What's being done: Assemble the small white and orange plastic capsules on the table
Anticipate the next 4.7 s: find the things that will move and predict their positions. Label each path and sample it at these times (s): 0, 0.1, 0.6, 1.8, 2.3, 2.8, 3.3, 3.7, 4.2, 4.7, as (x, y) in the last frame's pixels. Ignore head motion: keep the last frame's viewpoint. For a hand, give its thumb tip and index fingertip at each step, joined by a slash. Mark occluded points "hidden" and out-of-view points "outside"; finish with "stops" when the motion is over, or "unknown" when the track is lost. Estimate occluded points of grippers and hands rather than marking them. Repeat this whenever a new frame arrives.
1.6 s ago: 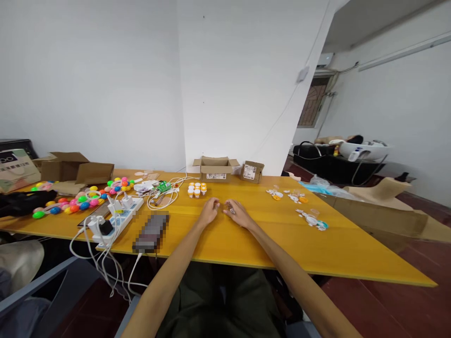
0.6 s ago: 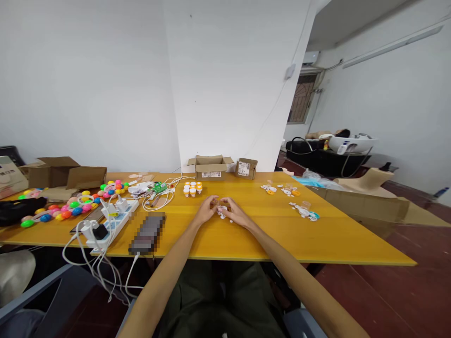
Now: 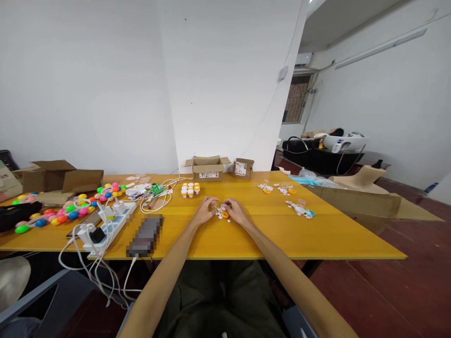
left hand: (215, 211)/(220, 202) (217, 211)/(220, 204) (219, 213)/(223, 210) (220, 209)/(221, 212) (209, 196)/(209, 203) (211, 203)/(206, 211) (212, 208)/(210, 211) stops
right hand: (222, 206)/(221, 206) (222, 206)/(221, 206) (226, 198)/(222, 204) (227, 204)/(226, 206) (222, 209)/(220, 210) (221, 208)/(217, 208) (222, 209)/(219, 211) (224, 206)/(220, 211) (230, 202)/(225, 206) (228, 209)/(227, 209)

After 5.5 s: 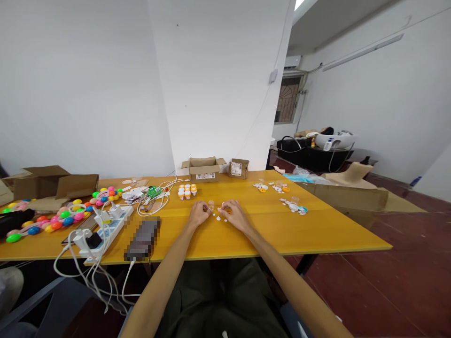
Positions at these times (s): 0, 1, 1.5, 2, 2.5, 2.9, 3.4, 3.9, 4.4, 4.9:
left hand: (210, 210)/(208, 211) (206, 208)/(208, 209) (205, 205)/(207, 205) (212, 211)/(211, 202) (203, 207)/(205, 203) (208, 218)/(204, 216) (205, 211)/(203, 213) (201, 210)/(203, 210) (203, 215)/(205, 214) (201, 218)/(206, 215)
right hand: (219, 210)/(219, 211) (227, 206)/(222, 207) (229, 206)/(223, 208) (229, 213)/(229, 214) (230, 211)/(226, 211) (222, 211)/(218, 211) (221, 211)/(218, 214) (219, 214)/(217, 217) (220, 214)/(217, 218) (235, 209)/(231, 210)

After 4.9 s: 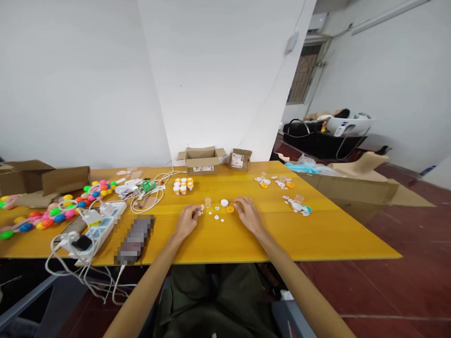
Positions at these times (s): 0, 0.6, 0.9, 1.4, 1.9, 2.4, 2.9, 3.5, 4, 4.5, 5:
left hand: (197, 214)/(203, 211) (202, 209)/(201, 205) (211, 208)/(210, 206) (211, 202)/(208, 199) (210, 204)/(209, 199) (210, 206)/(210, 198) (202, 218)/(202, 204) (199, 214)/(200, 212) (200, 214)/(201, 212) (201, 213)/(202, 216) (200, 214)/(203, 217)
right hand: (233, 205)/(229, 205) (229, 215)/(226, 212) (231, 207)/(227, 207) (225, 207)/(223, 204) (220, 212)/(216, 212) (218, 215)/(213, 215) (218, 211)/(215, 215) (219, 209)/(217, 211) (225, 204)/(219, 206) (229, 205)/(224, 205) (231, 209)/(230, 210)

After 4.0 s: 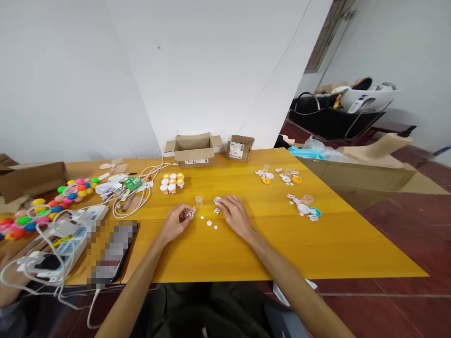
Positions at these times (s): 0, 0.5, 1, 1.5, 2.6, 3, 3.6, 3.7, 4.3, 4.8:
white round capsule lid: (218, 200) (218, 200) (218, 200) (218, 200) (227, 198) (224, 201) (223, 205) stops
left hand: (191, 215)/(192, 213) (192, 215)/(194, 217) (192, 215)/(194, 218) (193, 214)/(195, 218) (192, 213)/(195, 216) (192, 214)/(195, 217) (195, 214)/(198, 217) (196, 214)/(199, 217) (208, 220)/(209, 224) (205, 225)/(208, 225)
right hand: (219, 203)/(213, 205) (224, 204)/(218, 203) (226, 209)/(225, 210) (221, 204)/(219, 201) (226, 199)/(225, 202) (225, 203)/(222, 205) (221, 210)/(219, 212) (219, 214)/(216, 215) (226, 213)/(225, 206) (222, 220)/(220, 215)

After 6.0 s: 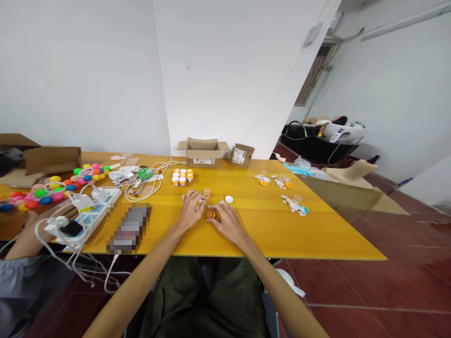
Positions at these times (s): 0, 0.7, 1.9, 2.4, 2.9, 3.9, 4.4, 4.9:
left hand: (203, 202)/(207, 202) (206, 205)/(210, 205) (207, 205)/(208, 208) (209, 205)/(211, 208) (208, 206)/(211, 209) (210, 209)/(211, 213) stops
right hand: (208, 218)/(208, 213) (218, 210)/(214, 211) (224, 203)/(218, 205) (220, 212)/(216, 213) (211, 213)/(209, 212) stops

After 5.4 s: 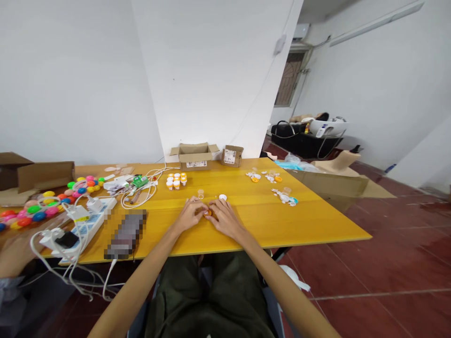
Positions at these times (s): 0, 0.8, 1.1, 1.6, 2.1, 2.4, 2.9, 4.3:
right hand: (206, 216)/(205, 212) (206, 216)/(205, 212) (206, 216)/(206, 212) (217, 209)/(213, 209) (216, 212)/(212, 214) (215, 212)/(210, 214) stops

